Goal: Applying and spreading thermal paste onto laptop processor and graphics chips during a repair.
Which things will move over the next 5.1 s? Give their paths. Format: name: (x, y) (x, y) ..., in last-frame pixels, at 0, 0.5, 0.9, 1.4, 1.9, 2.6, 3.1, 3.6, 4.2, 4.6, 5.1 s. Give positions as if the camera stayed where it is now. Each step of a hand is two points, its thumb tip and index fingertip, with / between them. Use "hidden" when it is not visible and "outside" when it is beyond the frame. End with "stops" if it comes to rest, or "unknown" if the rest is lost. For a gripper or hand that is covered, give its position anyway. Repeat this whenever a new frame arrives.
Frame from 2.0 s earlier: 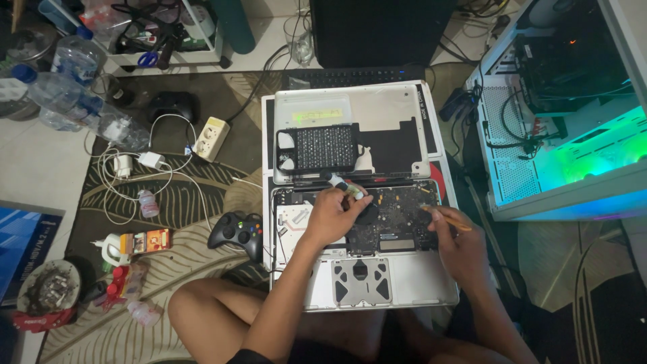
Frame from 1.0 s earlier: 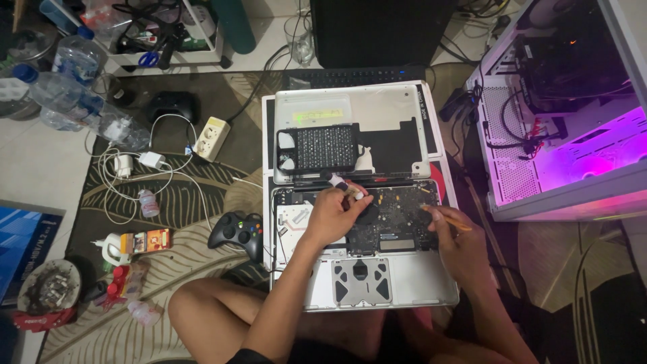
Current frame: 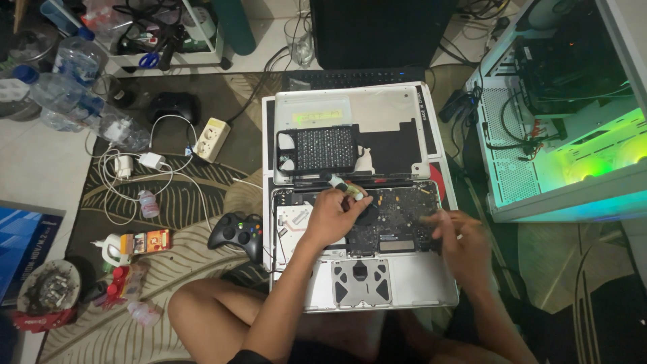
small brush with orange wooden handle: (447, 219) (449, 219) (449, 222) (451, 220) (451, 221) (467, 223) (467, 223) (467, 227) (460, 230) (461, 230) (469, 223)
left hand: (367, 202)/(351, 217) (367, 202)/(363, 203) (367, 202)/(362, 205) (366, 201)/(351, 217) (366, 201)/(351, 217) (368, 203)/(362, 204) (367, 201)/(353, 216) (367, 200)/(352, 217) (367, 203)/(364, 202) (366, 203)/(352, 217) (366, 202)/(351, 218)
right hand: (440, 213)/(431, 237) (438, 211)/(430, 233) (438, 214)/(436, 242) (441, 217)/(433, 232) (446, 210)/(433, 228) (457, 213)/(447, 234) (464, 214)/(455, 234) (462, 215)/(454, 239) (449, 222)/(444, 246) (447, 225)/(446, 247) (467, 215)/(456, 233)

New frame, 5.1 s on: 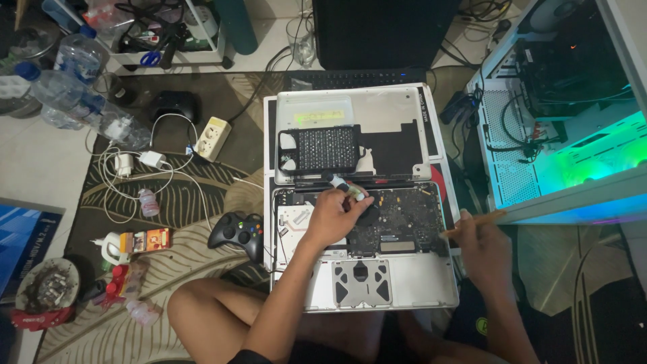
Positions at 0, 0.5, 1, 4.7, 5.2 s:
small brush with orange wooden handle: (471, 224) (466, 222) (458, 226) hidden hidden
left hand: (367, 202)/(352, 218) (367, 203)/(357, 214) (368, 202)/(365, 202) (370, 196)/(365, 195) (371, 193)/(360, 207)
right hand: (468, 216)/(458, 234) (454, 215)/(449, 236) (441, 223)/(439, 239) unknown

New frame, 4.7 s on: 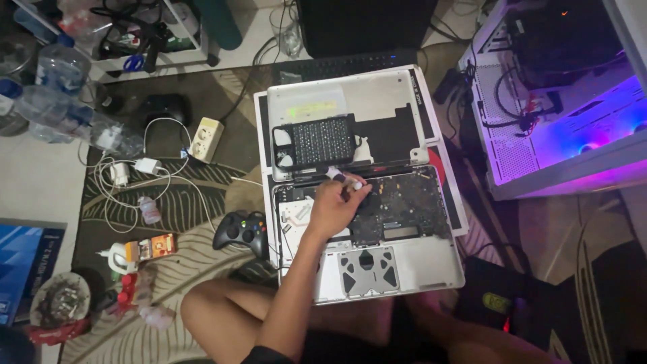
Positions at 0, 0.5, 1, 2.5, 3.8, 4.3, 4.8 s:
small brush with orange wooden handle: hidden hidden hidden (467, 208) (453, 219) (447, 215) (446, 216)
left hand: (367, 190)/(362, 189) (368, 187)/(358, 202) (365, 188)/(360, 195) (364, 192)/(354, 203) (363, 193)/(360, 194) (365, 191)/(356, 206) (364, 193)/(362, 192)

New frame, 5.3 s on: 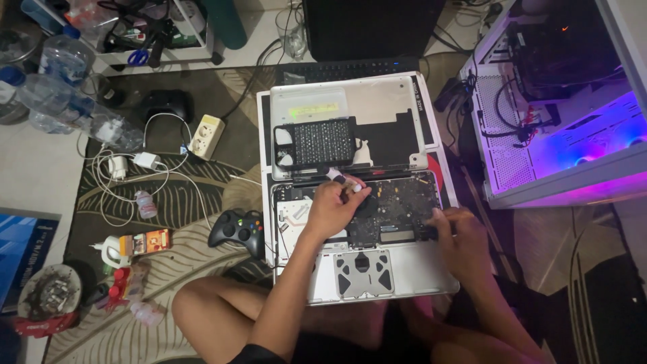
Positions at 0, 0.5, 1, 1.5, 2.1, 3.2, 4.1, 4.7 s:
left hand: (365, 193)/(363, 191) (365, 192)/(356, 204) (364, 193)/(362, 192) (365, 194)/(363, 189) (365, 192)/(362, 193) (365, 193)/(364, 190) (366, 193)/(356, 203) (365, 193)/(362, 192)
right hand: (434, 213)/(436, 223) (436, 216)/(429, 225) (439, 216)/(430, 231) (436, 216)/(431, 236) (434, 220)/(428, 235) (431, 219)/(427, 225) (439, 217)/(430, 226) (433, 217)/(430, 235)

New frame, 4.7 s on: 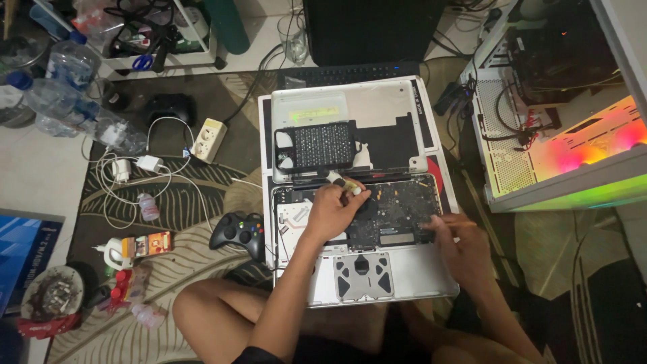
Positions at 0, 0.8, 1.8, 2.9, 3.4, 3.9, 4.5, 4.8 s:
small brush with orange wooden handle: (449, 224) (447, 227) (448, 227) (456, 227) (464, 223) (463, 222) stops
left hand: (364, 196)/(362, 194) (364, 197)/(360, 197) (365, 199)/(356, 207) (364, 197)/(351, 212) (364, 196)/(351, 211) (364, 198)/(360, 196) (364, 197)/(354, 208) (363, 197)/(351, 212)
right hand: (432, 219)/(430, 238) (431, 223)/(429, 236) (432, 222)/(427, 231) (446, 218)/(442, 229) (455, 216)/(450, 227) (451, 216)/(445, 225) (449, 219)/(443, 230) (451, 218)/(440, 231)

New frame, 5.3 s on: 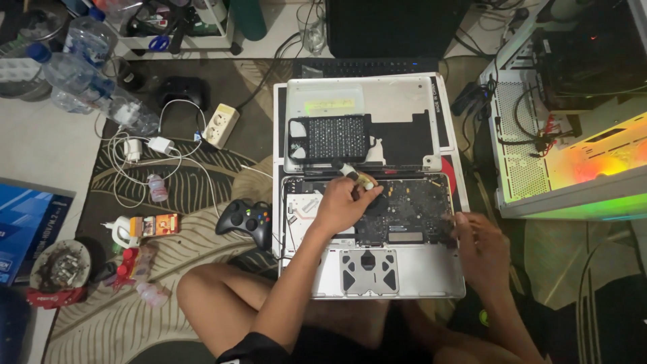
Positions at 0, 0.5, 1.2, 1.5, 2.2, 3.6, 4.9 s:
right hand: (457, 216)/(450, 227) (456, 218)/(450, 234) (454, 217)/(448, 238) (455, 218)/(447, 224) (450, 219)/(445, 227) (452, 220)/(446, 225) (451, 217)/(447, 242)

